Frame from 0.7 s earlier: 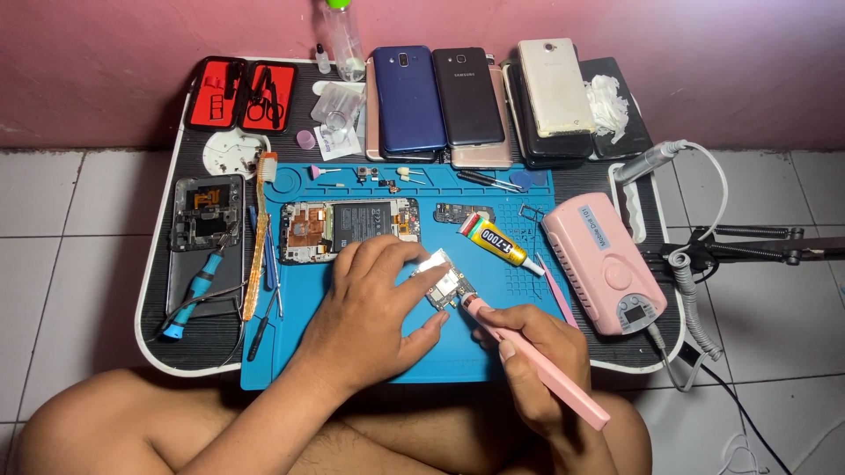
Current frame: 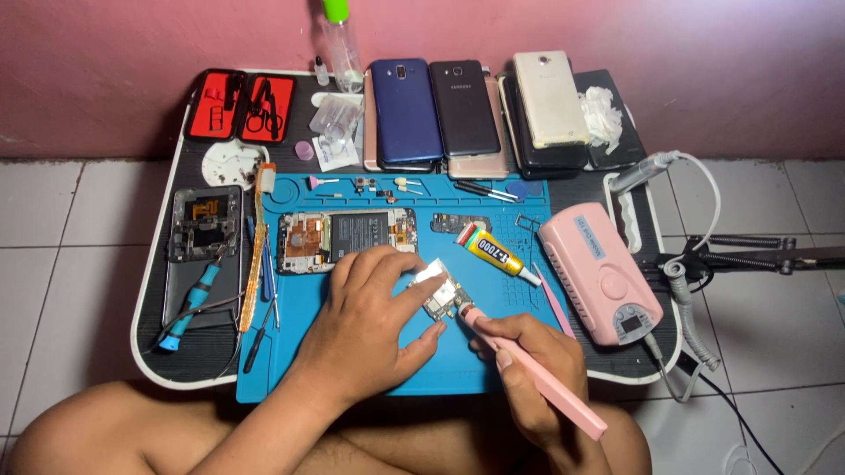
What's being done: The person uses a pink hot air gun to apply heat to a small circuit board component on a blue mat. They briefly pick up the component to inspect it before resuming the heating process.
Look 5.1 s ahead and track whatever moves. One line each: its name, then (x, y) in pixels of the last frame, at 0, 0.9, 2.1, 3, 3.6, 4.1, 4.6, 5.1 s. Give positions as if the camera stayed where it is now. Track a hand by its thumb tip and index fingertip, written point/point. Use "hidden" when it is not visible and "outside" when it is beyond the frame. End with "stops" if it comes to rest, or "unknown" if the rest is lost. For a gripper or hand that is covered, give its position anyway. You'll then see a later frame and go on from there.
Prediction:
pink pen-shaped handheld tool: (536, 375) (564, 389) (551, 385) stops
right hand: (501, 349)/(478, 329) (524, 351)/(508, 330) (505, 351)/(503, 335) (507, 351)/(502, 334) (506, 349)/(503, 332) stops

